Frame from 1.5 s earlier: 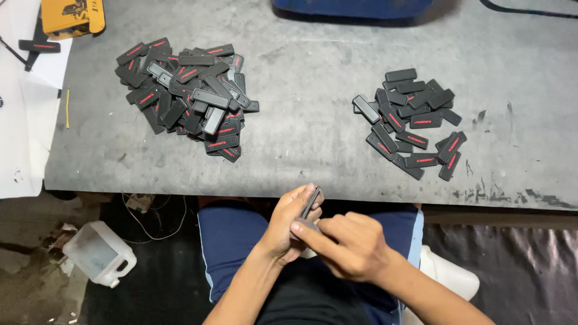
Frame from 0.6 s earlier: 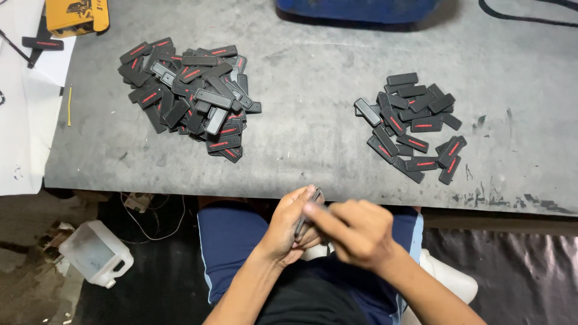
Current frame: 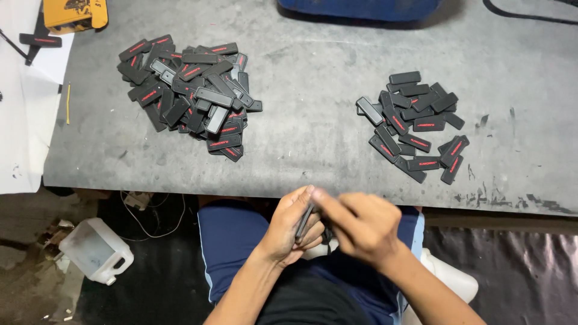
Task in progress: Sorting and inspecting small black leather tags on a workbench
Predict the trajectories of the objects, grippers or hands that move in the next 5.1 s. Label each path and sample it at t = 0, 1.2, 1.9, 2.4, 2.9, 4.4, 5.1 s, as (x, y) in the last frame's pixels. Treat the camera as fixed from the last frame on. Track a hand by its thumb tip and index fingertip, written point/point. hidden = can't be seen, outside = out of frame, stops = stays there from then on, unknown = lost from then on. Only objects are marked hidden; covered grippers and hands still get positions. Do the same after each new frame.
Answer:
black leather tag with red logo: (304, 219) (309, 214) (308, 212) (311, 210) (310, 214) (316, 224) (302, 208)
small piece of sandpaper: hidden (316, 207) (313, 218) (311, 227) hidden (355, 152) (325, 208)
left hand: (313, 186)/(316, 207) (315, 185)/(316, 211) (313, 186)/(313, 213) (316, 188)/(313, 213) (317, 189)/(319, 213) (315, 196)/(318, 219) (314, 203)/(318, 207)
right hand: (330, 214)/(318, 195) (334, 225)/(311, 207) (333, 241)/(305, 219) (326, 253)/(302, 229) (327, 246)/(302, 224) (341, 166)/(355, 131) (337, 218)/(327, 200)

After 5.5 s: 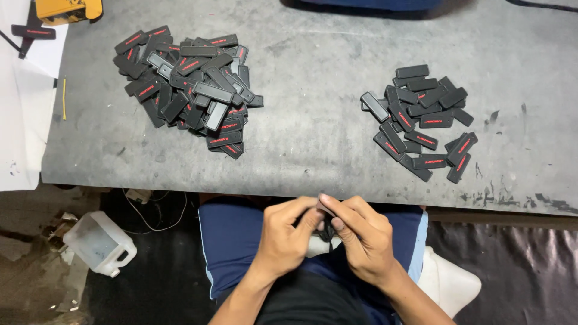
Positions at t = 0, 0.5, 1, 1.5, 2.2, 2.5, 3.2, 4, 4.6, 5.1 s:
black leather tag with red logo: (305, 215) (308, 220) (306, 215) (308, 216) (289, 198) (295, 208) (316, 237) (298, 212) (302, 214) (304, 225)
small piece of sandpaper: (325, 207) (326, 208) (323, 205) (324, 208) (323, 220) (366, 211) (322, 205) (320, 239) (305, 239) (318, 213)
left hand: (321, 209)/(327, 212) (326, 211)/(331, 214) (321, 208)/(328, 211) (322, 209)/(328, 214) (289, 193)/(296, 205) (291, 203)/(299, 213) (316, 232)/(320, 247) (290, 181)/(298, 203) (304, 187)/(308, 213) (310, 191)/(315, 214)
right hand: (338, 220)/(327, 197) (340, 221)/(328, 199) (336, 220)/(325, 196) (339, 221)/(325, 199) (335, 234)/(324, 213) (361, 224)/(361, 192) (337, 210)/(325, 197) (310, 247)/(325, 219) (312, 257)/(294, 242) (330, 232)/(310, 213)

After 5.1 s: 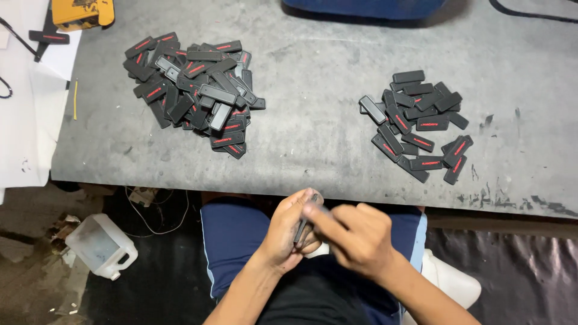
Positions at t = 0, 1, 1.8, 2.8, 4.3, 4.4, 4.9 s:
small piece of sandpaper: (317, 209) (321, 203) (321, 201) (311, 230) (303, 234) (315, 211) (314, 214)
right hand: (328, 227)/(310, 209) (335, 220)/(316, 202) (338, 214)/(322, 191) (322, 245)/(300, 231) (309, 244)/(292, 235) (331, 234)/(307, 210) (327, 233)/(305, 216)

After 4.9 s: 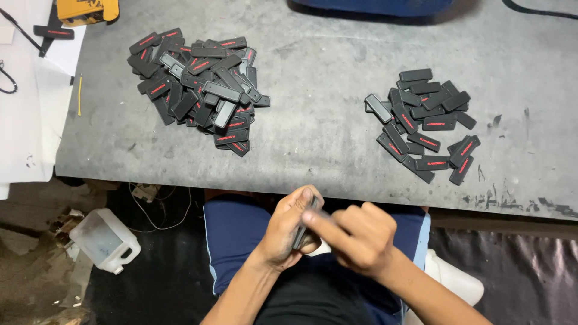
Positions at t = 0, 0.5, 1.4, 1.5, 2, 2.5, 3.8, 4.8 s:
black leather tag with red logo: (303, 226) (305, 222) (310, 211) (306, 205) (307, 207) (307, 210) (320, 223) (303, 205)
small piece of sandpaper: (319, 215) (350, 171) (328, 203) (329, 204) (329, 205) (329, 205) (352, 211) (312, 226)
left hand: (310, 189)/(315, 211) (305, 188)/(311, 213) (323, 207)/(329, 206) (318, 200)/(322, 203) (318, 204)/(323, 207) (318, 206)/(325, 207) (333, 227)/(327, 231) (297, 182)/(301, 208)
right hand: (332, 234)/(309, 216) (355, 180)/(348, 164) (338, 214)/(328, 193) (340, 215)/(330, 192) (337, 217)/(330, 194) (337, 217)/(329, 194) (339, 228)/(347, 185) (323, 240)/(301, 226)

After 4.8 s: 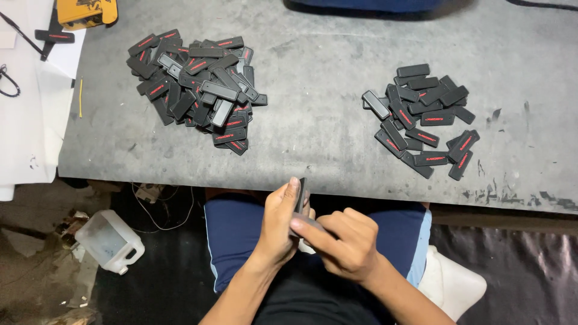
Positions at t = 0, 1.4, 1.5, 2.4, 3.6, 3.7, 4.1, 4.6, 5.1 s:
black leather tag with red logo: (300, 202) hidden hidden (391, 145) stops
small piece of sandpaper: (308, 222) (400, 146) (408, 136) (343, 196) (321, 212) (320, 228) (327, 201) (330, 197) (328, 193)
black leather tag with red logo: hidden hidden hidden (318, 188) (308, 213) (309, 214) (314, 222) (318, 205) (312, 188)
left hand: (294, 179)/(298, 205) (228, 98)/(216, 79) (242, 105)/(236, 91) (302, 162)/(318, 177) (310, 179)/(318, 204) (310, 178)/(319, 205) (318, 179)/(324, 203) (321, 169)/(317, 189) (305, 156)/(314, 182)
right hand: (319, 236)/(297, 223) (387, 148)/(400, 126) (395, 143)/(414, 119) (327, 192)/(342, 163) (327, 228)/(313, 211) (333, 244)/(310, 228) (342, 213)/(329, 192) (342, 211)/(331, 189) (338, 206)/(332, 182)

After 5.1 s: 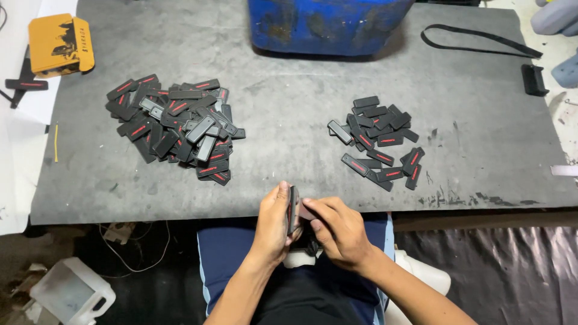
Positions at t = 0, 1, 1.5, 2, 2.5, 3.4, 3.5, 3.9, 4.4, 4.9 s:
small piece of sandpaper: (307, 212) (295, 238) (296, 236) (297, 224) (299, 212) (299, 206) (299, 205) (308, 200) (317, 195) (303, 218)
black leather tag with red logo: (293, 209) (293, 220) (293, 220) (292, 229) (288, 241) (290, 229) (288, 240) (288, 230) (279, 218) (284, 216)
left hand: (283, 182)/(293, 204) (292, 193)/(294, 213) (293, 193)/(296, 216) (292, 196)/(299, 221) (292, 199)/(304, 223) (289, 199)/(294, 224) (290, 198)/(299, 220) (288, 200)/(296, 225) (277, 201)/(282, 210) (288, 214)/(292, 218)
right hand: (317, 223)/(309, 203) (313, 264)/(287, 240) (313, 265)/(288, 239) (317, 267)/(292, 229) (317, 231)/(300, 214) (304, 250)/(286, 238) (314, 225)/(298, 208) (315, 259)/(289, 232) (324, 202)/(314, 192) (312, 225)/(302, 210)

